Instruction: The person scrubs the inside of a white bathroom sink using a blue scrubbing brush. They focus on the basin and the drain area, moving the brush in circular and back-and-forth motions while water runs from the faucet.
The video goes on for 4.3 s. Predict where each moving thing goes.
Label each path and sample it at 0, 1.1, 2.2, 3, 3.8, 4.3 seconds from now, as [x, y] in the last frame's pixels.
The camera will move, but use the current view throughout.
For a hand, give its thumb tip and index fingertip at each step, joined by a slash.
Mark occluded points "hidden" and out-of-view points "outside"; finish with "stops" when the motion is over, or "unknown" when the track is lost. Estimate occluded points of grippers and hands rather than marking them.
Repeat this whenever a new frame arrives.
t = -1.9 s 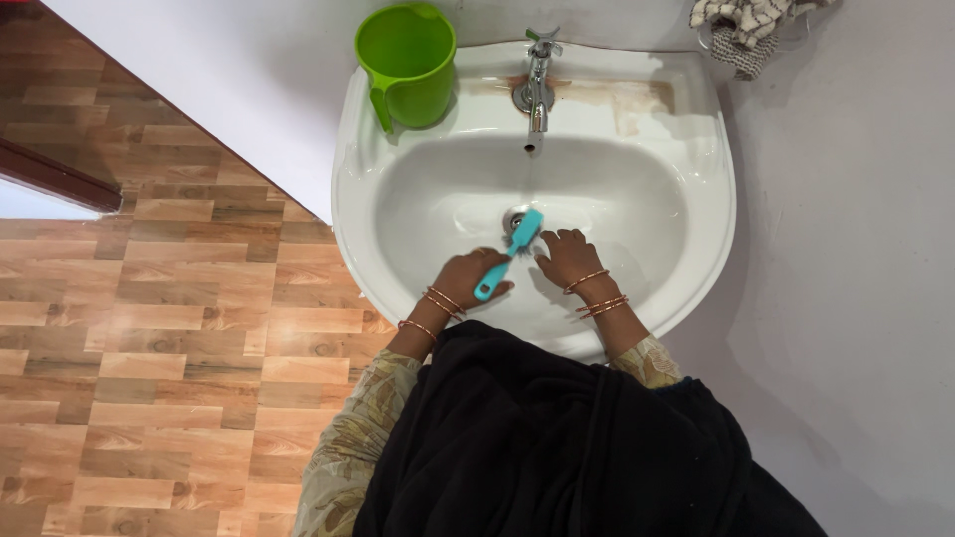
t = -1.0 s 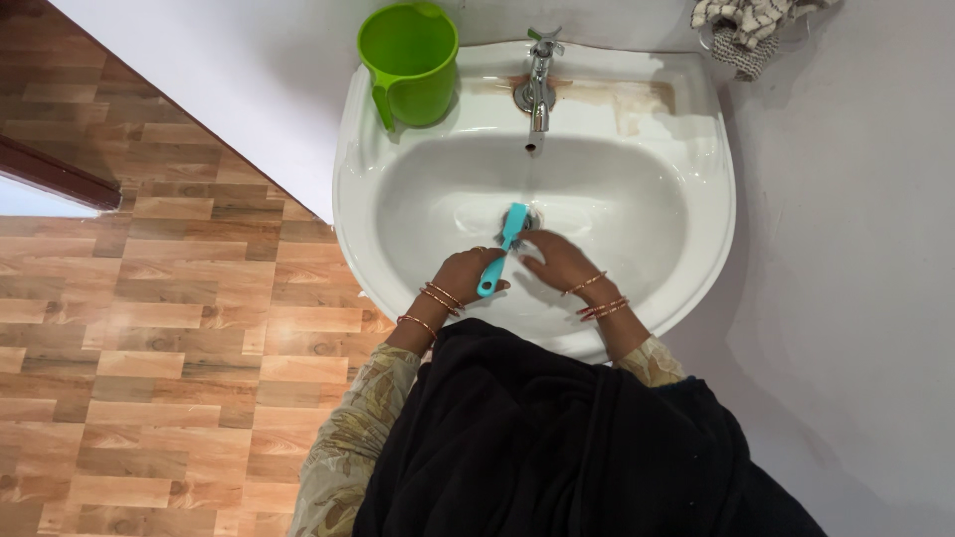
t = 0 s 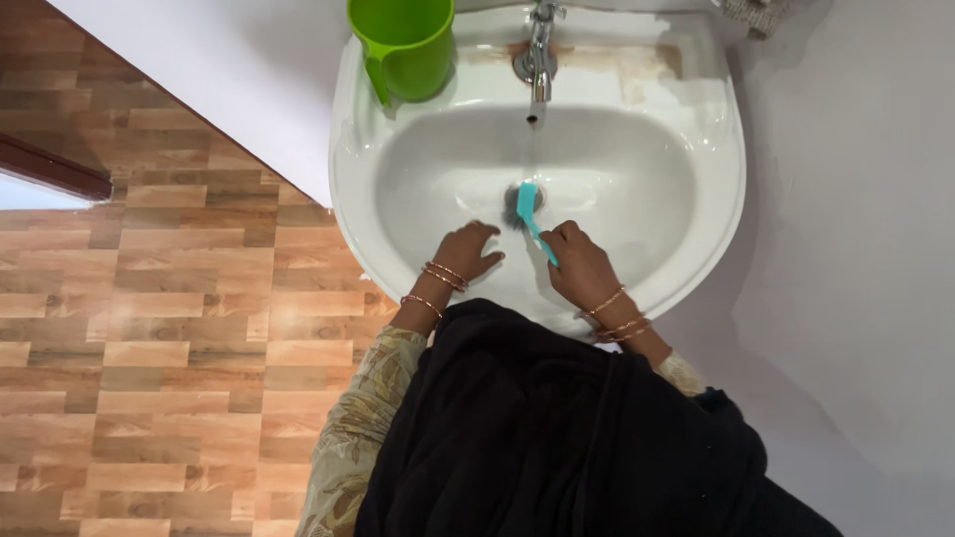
turquoise scrubbing brush: [534, 225] [520, 229] [525, 232] [539, 240] [552, 255] [547, 238]
right hand: [553, 259]/[541, 236] [543, 269]/[532, 249] [544, 270]/[537, 255] [556, 279]/[548, 264] [570, 297]/[557, 279] [554, 274]/[541, 254]

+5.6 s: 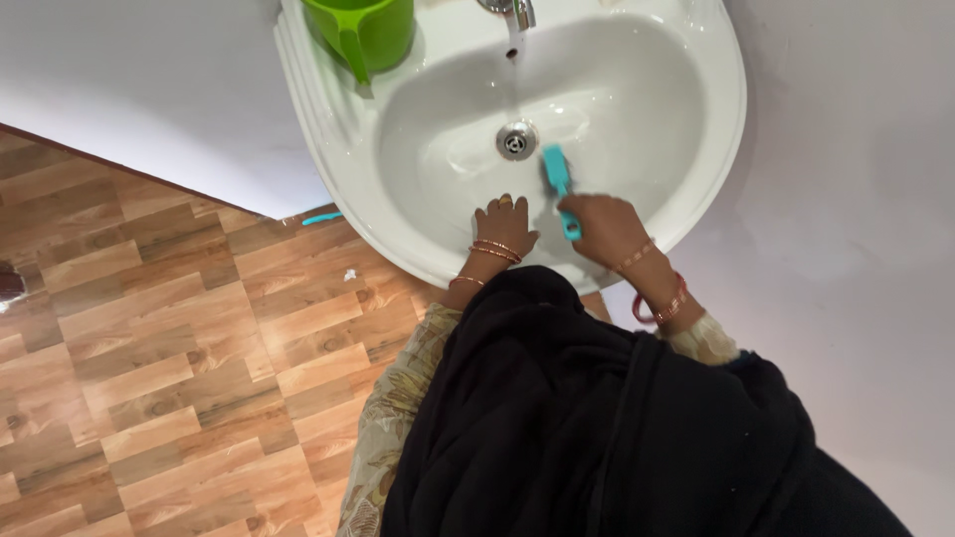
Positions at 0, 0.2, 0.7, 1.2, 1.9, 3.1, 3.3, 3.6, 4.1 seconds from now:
turquoise scrubbing brush: [563, 191] [566, 223] [564, 214] [551, 202] [545, 196] [554, 215] [554, 183] [546, 192] [533, 173]
left hand: [536, 237]/[519, 202] [535, 235]/[520, 204] [536, 231]/[520, 201] [540, 227]/[524, 192] [535, 227]/[521, 187] [540, 227]/[526, 184] stops
right hand: [575, 228]/[558, 208] [593, 249]/[574, 233] [599, 237]/[575, 218] [585, 236]/[559, 213] [574, 227]/[552, 202] [584, 241]/[564, 222] [574, 222]/[556, 199] [574, 224]/[550, 199] [565, 212]/[539, 187]

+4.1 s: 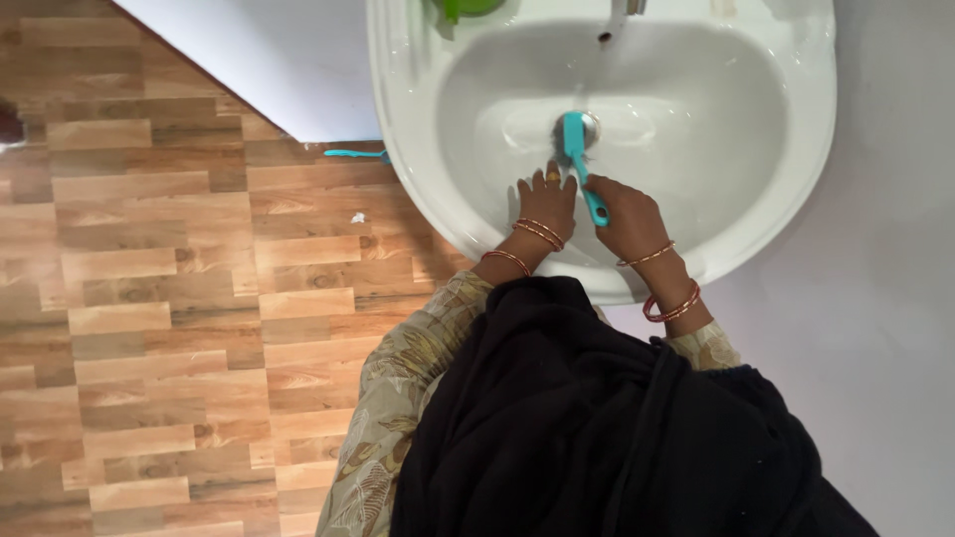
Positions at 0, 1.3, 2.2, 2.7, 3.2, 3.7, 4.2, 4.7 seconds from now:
turquoise scrubbing brush: [582, 169] [624, 164] [614, 179] [605, 185] [622, 161] [632, 177] [610, 203] [620, 195]
right hand: [601, 217]/[584, 184] [638, 203]/[620, 183] [639, 210]/[619, 192] [637, 214]/[617, 193] [635, 205]/[621, 182] [645, 215]/[629, 195] [639, 234]/[619, 213] [645, 235]/[627, 210]

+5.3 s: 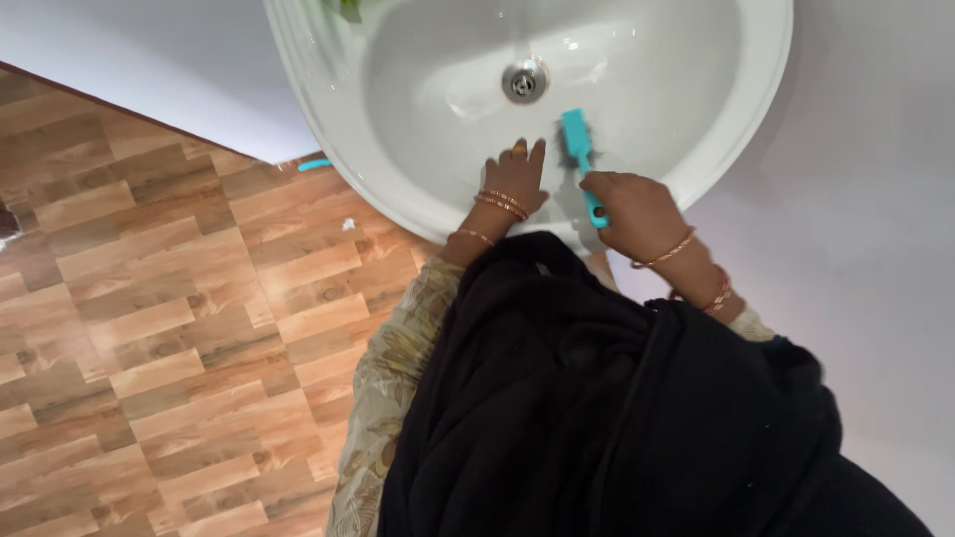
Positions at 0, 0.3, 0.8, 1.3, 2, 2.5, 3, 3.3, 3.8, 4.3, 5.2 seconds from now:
turquoise scrubbing brush: [583, 167] [585, 150] [558, 162] [550, 155] [575, 154] [575, 136] [605, 131] [592, 121] [564, 148] [555, 133] [576, 144]
left hand: [545, 198]/[539, 139] [545, 191]/[535, 133] [546, 181]/[534, 124] [543, 164]/[529, 114] [544, 187]/[527, 132] [537, 180]/[520, 128] [538, 182]/[520, 133] [537, 184]/[520, 136] [534, 184]/[519, 141] stops
right hand: [604, 209]/[586, 182] [594, 198]/[578, 174] [583, 198]/[565, 176] [582, 185]/[561, 162] [607, 193]/[584, 171] [611, 171]/[595, 155] [621, 174]/[607, 157] [604, 167]/[593, 152] [601, 180]/[576, 163] [591, 167]/[569, 148] [608, 177]/[586, 161]

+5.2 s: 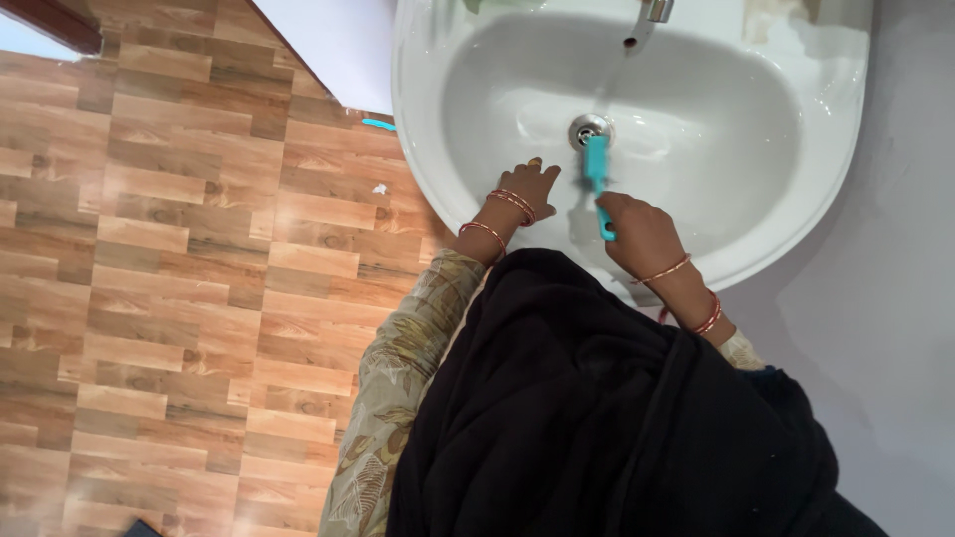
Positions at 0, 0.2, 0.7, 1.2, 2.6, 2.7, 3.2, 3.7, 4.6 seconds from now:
turquoise scrubbing brush: [600, 186] [597, 171] [601, 188] [564, 195] [583, 193] [591, 191] [599, 188] [597, 193] [598, 166]
left hand: [551, 211]/[555, 170] [553, 212]/[557, 171] [555, 219]/[565, 165] [557, 227]/[577, 167] [563, 218]/[584, 161] [563, 219]/[586, 166] [605, 226]/[611, 173] [598, 218]/[598, 193] [611, 186]/[596, 166]
right hand: [616, 228]/[603, 206] [608, 215]/[599, 190] [608, 227]/[597, 205] [584, 235]/[574, 206] [599, 230]/[590, 203] [602, 232]/[595, 199] [593, 237]/[623, 168] [650, 216]/[655, 186] [662, 194]/[668, 165]

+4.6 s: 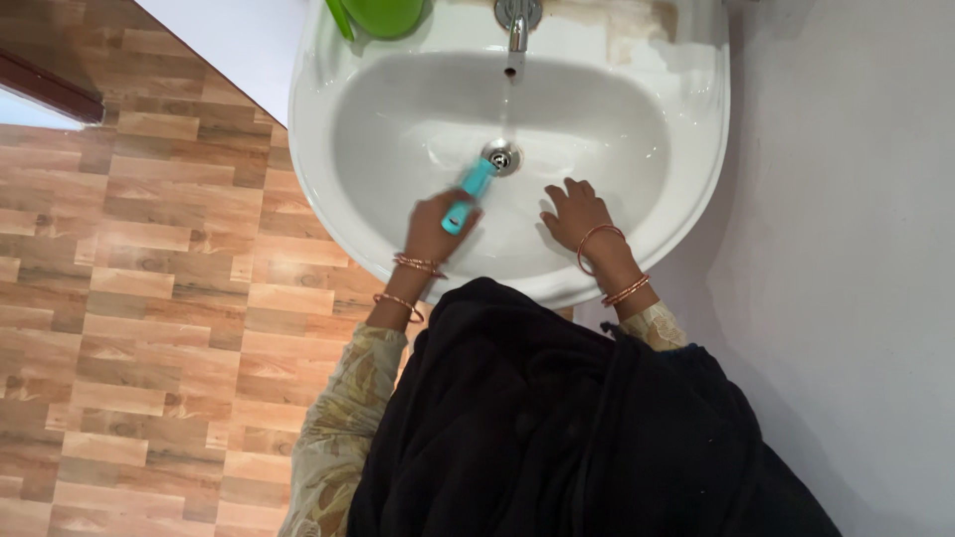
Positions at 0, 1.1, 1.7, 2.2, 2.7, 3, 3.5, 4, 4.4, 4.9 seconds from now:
turquoise scrubbing brush: [469, 195] [450, 168] [472, 186] [443, 167] [454, 190] [443, 178] [473, 200] [469, 191] [462, 192] [443, 177]
left hand: [482, 214]/[469, 196] [470, 184]/[457, 174] [477, 204]/[467, 188] [456, 192]/[449, 179] [460, 210]/[453, 196] [457, 196]/[449, 182] [476, 219]/[468, 202] [483, 215]/[472, 200] [475, 215]/[466, 196] [465, 203]/[452, 185]
right hand: [544, 216]/[549, 189] [545, 218]/[548, 198] [505, 239]/[510, 207] [507, 238]/[514, 212] stops

